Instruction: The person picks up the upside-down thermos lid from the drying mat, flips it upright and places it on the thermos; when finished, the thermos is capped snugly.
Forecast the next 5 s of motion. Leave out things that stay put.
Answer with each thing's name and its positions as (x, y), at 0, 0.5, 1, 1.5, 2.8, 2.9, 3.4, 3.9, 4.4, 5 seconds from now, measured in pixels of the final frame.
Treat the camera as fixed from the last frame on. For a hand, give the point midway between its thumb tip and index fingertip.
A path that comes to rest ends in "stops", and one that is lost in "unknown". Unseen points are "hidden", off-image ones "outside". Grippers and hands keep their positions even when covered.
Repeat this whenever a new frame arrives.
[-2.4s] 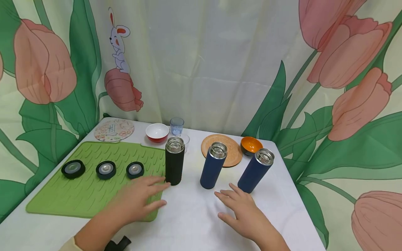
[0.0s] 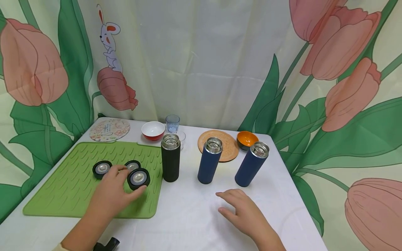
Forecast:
black thermos lid with steel top: (138, 179) (157, 188) (177, 193) (189, 198) (192, 203) (192, 203) (192, 194) (178, 193) (168, 192) (164, 180)
left hand: (138, 180) (157, 190) (179, 196) (190, 201) (194, 201) (194, 201) (193, 197) (184, 196) (174, 194) (169, 180)
right hand: (219, 204) (215, 204) (202, 207) (195, 202) (197, 204) (198, 203) (197, 196) (191, 184) (173, 161) (170, 162)

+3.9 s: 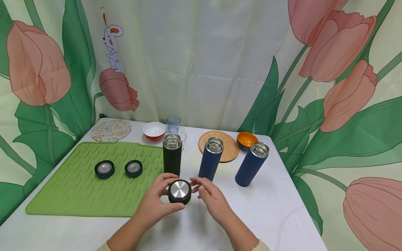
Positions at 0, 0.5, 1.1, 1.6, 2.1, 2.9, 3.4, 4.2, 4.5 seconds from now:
black thermos lid with steel top: (180, 191) (170, 191) (166, 179) (167, 139) (173, 137) stops
left hand: (185, 194) (176, 192) (171, 179) (171, 140) (175, 137) stops
right hand: (192, 183) (175, 161) (171, 161) stops

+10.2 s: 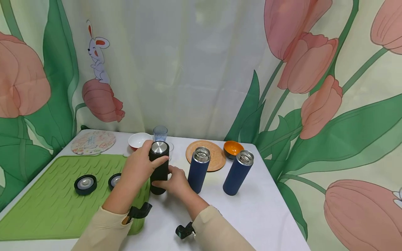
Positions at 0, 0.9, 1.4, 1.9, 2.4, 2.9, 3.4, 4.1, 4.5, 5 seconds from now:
navy blue thermos lid with steel top: (85, 184) (85, 184) (86, 183) (87, 182) (104, 175) (158, 191) (180, 196) (182, 197) (181, 195) (182, 192)
left hand: (163, 151) (161, 151) (107, 169) (88, 187) (105, 178) (161, 195) (184, 202) (180, 193) (183, 194) (184, 196)
right hand: (157, 178) (156, 176) (166, 186) (183, 202) (193, 200) (188, 196) (183, 199) (185, 199) (188, 195) (187, 194)

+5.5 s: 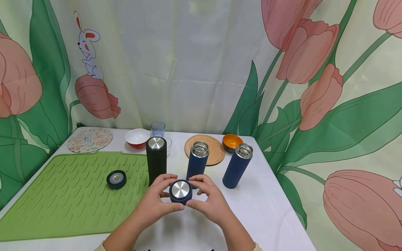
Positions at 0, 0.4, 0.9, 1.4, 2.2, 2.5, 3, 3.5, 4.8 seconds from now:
navy blue thermos lid with steel top: (180, 191) (180, 193) (189, 180) (197, 145) stops
left hand: (186, 194) (185, 196) (194, 181) (201, 147) (203, 144) stops
right hand: (190, 188) (206, 163) (198, 167) stops

